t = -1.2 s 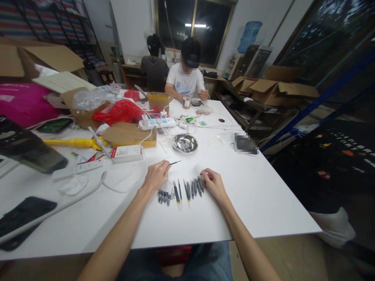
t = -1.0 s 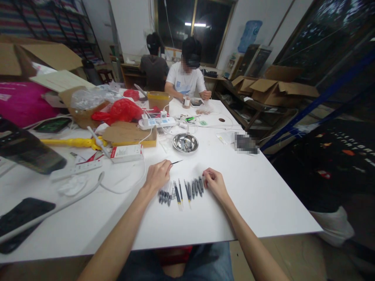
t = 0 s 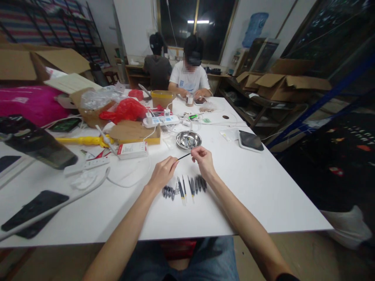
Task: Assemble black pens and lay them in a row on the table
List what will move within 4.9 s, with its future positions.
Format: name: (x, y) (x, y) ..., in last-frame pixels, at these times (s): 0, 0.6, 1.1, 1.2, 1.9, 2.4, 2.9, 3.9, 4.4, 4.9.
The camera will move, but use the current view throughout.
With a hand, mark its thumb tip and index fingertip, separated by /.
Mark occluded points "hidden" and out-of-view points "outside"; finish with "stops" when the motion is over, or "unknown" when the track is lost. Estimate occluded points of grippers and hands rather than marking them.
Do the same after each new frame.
clear pen barrel with black grip: (174, 162) (166, 185) (164, 186) (165, 186) (163, 186) stops
black ink refill: (184, 156) (188, 180) (187, 185) stops
left hand: (177, 163)/(179, 163) (171, 161)/(172, 160) (169, 163)/(171, 164) (168, 164)/(170, 165) (168, 167)/(166, 170) (167, 167)/(164, 173) (164, 160)/(165, 159) (166, 164)/(167, 167) (166, 173)/(162, 179) (166, 169)/(163, 172)
right hand: (193, 152)/(194, 155) (182, 167)/(185, 166) (183, 174)/(184, 172) (183, 174)/(184, 173) (200, 157)/(198, 158) (202, 158)/(200, 160) (200, 160)/(198, 161) (198, 161)/(197, 162) (193, 166)/(191, 165) (189, 203)/(178, 172)

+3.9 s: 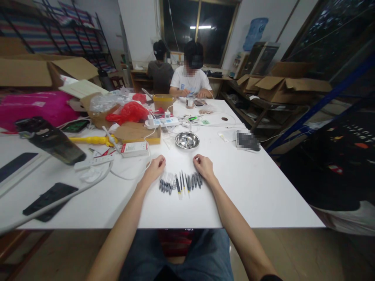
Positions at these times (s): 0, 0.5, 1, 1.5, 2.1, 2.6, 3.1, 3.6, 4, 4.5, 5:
clear pen barrel with black grip: (161, 182) (160, 182) (160, 182) (160, 181) (178, 166) (181, 166) (177, 163) (174, 162) (176, 165) (170, 162) (171, 162)
black ink refill: (183, 181) (183, 181) (183, 181) (183, 176) (189, 157) (190, 157) (186, 156) (181, 161) (182, 164) (176, 159) (176, 158)
left hand: (165, 162)/(165, 164) (164, 169)/(160, 175) (165, 166)/(162, 169) (170, 156)/(169, 158) (183, 167)/(184, 165) (184, 165)/(184, 166) (181, 164)/(182, 163) (177, 162)/(179, 163) (181, 166)/(182, 166) (173, 161)/(173, 163) (173, 161)/(173, 164)
right hand: (195, 159)/(194, 160) (189, 164)/(187, 162) (185, 197)/(175, 169) (183, 189)/(178, 160) (184, 164)/(197, 144) (183, 162)/(198, 144) (187, 158)/(194, 147) (188, 160)/(188, 154) (184, 160)/(186, 158) (177, 180)/(177, 178) (175, 193)/(175, 185)

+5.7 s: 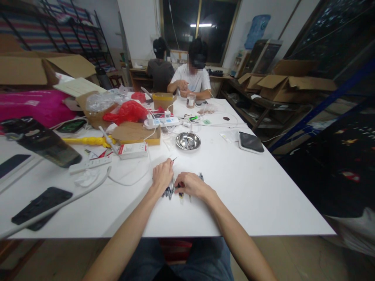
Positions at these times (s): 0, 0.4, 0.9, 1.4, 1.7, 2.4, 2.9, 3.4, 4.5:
clear pen barrel with black grip: (170, 163) (171, 163) (174, 166) (175, 167) stops
black ink refill: (174, 159) (174, 160) (180, 163) (181, 165) (180, 165) hidden hidden hidden hidden
small pen tip cone: (175, 187) (180, 177) (188, 162) (185, 164) (183, 165) stops
black pen cap: hidden hidden hidden hidden hidden hidden (203, 182) (204, 181) (188, 166)
left hand: (172, 163)/(171, 165) (173, 164)/(172, 165) (177, 166)/(177, 168) (178, 166)/(178, 169) (179, 167)/(181, 168) (183, 170)/(185, 170) (182, 168)/(184, 170) stops
right hand: (175, 194)/(175, 189) (178, 181)/(180, 179) (189, 161)/(190, 158) (186, 164)/(187, 163) (184, 165)/(186, 164) (183, 165)/(189, 175) (199, 167)/(198, 166) (204, 193)/(203, 168) (191, 159)/(189, 164)

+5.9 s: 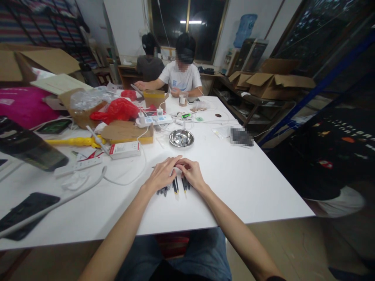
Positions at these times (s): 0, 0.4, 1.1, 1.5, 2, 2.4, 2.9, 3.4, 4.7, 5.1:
black pen cap: (179, 165) (182, 164) (186, 161) (186, 162) (182, 163) (183, 160) (183, 158) (183, 161) stops
left hand: (173, 170)/(182, 157) (172, 174)/(183, 152) (173, 160)/(172, 162) (173, 162)/(172, 163) (176, 165)/(175, 166) (175, 162)/(175, 156) (172, 161)/(171, 161) (172, 162)/(170, 163) (174, 163)/(172, 166) (174, 163)/(173, 164)
right hand: (176, 165)/(175, 166) (176, 166)/(174, 169) (182, 159)/(182, 159) (183, 159)/(183, 162) (183, 161)/(183, 167) (185, 158)/(184, 163) (185, 160)/(183, 157) (185, 160)/(184, 163) (184, 161)/(183, 162) (185, 159)/(188, 169)

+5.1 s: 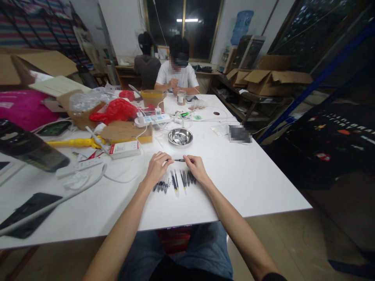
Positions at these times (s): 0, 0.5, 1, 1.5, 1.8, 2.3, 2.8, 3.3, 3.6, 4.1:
clear pen barrel with black grip: (155, 187) (155, 187) (155, 187) (155, 187) (155, 187) (155, 187) (157, 186) (152, 180) (151, 178) (150, 172)
left hand: (174, 160)/(172, 162) (172, 160)/(172, 163) (173, 159)/(173, 160) (170, 161)/(170, 162) (169, 161)/(169, 163) (164, 159)/(166, 155) (158, 177)/(157, 179) (154, 177)/(155, 174) (154, 176)/(155, 177) (151, 171)/(152, 172)
right hand: (184, 156)/(187, 166) (184, 156)/(185, 161) (185, 155)/(187, 162) (185, 157)/(184, 159) (184, 159)/(184, 162) (188, 158)/(186, 159) (189, 158)/(186, 155) (179, 197)/(173, 167) (187, 201)/(175, 168) (184, 199)/(171, 170)

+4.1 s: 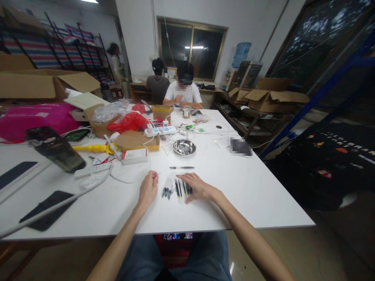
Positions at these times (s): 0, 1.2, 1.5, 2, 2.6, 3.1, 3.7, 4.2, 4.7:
clear pen barrel with black grip: (157, 176) (176, 168) (175, 165) (173, 166) (174, 169) (173, 168) (171, 168) stops
black ink refill: (185, 188) (185, 158) (183, 159) (177, 165) (178, 168) (178, 167) stops
small pen tip cone: hidden hidden hidden hidden hidden hidden hidden (175, 186) (179, 172)
left hand: (157, 177)/(158, 177) (178, 169)/(181, 169) (177, 167)/(179, 167) (175, 167)/(177, 167) (178, 170)/(178, 172) (176, 168)/(177, 172) (174, 168)/(175, 171) stops
right hand: (186, 205)/(176, 177) (179, 164)/(190, 150) (186, 161)/(188, 155) (181, 163)/(184, 159) (180, 164)/(180, 161) (179, 165)/(180, 164) (179, 169)/(180, 167) (176, 192)/(175, 189) (180, 174)/(179, 173)

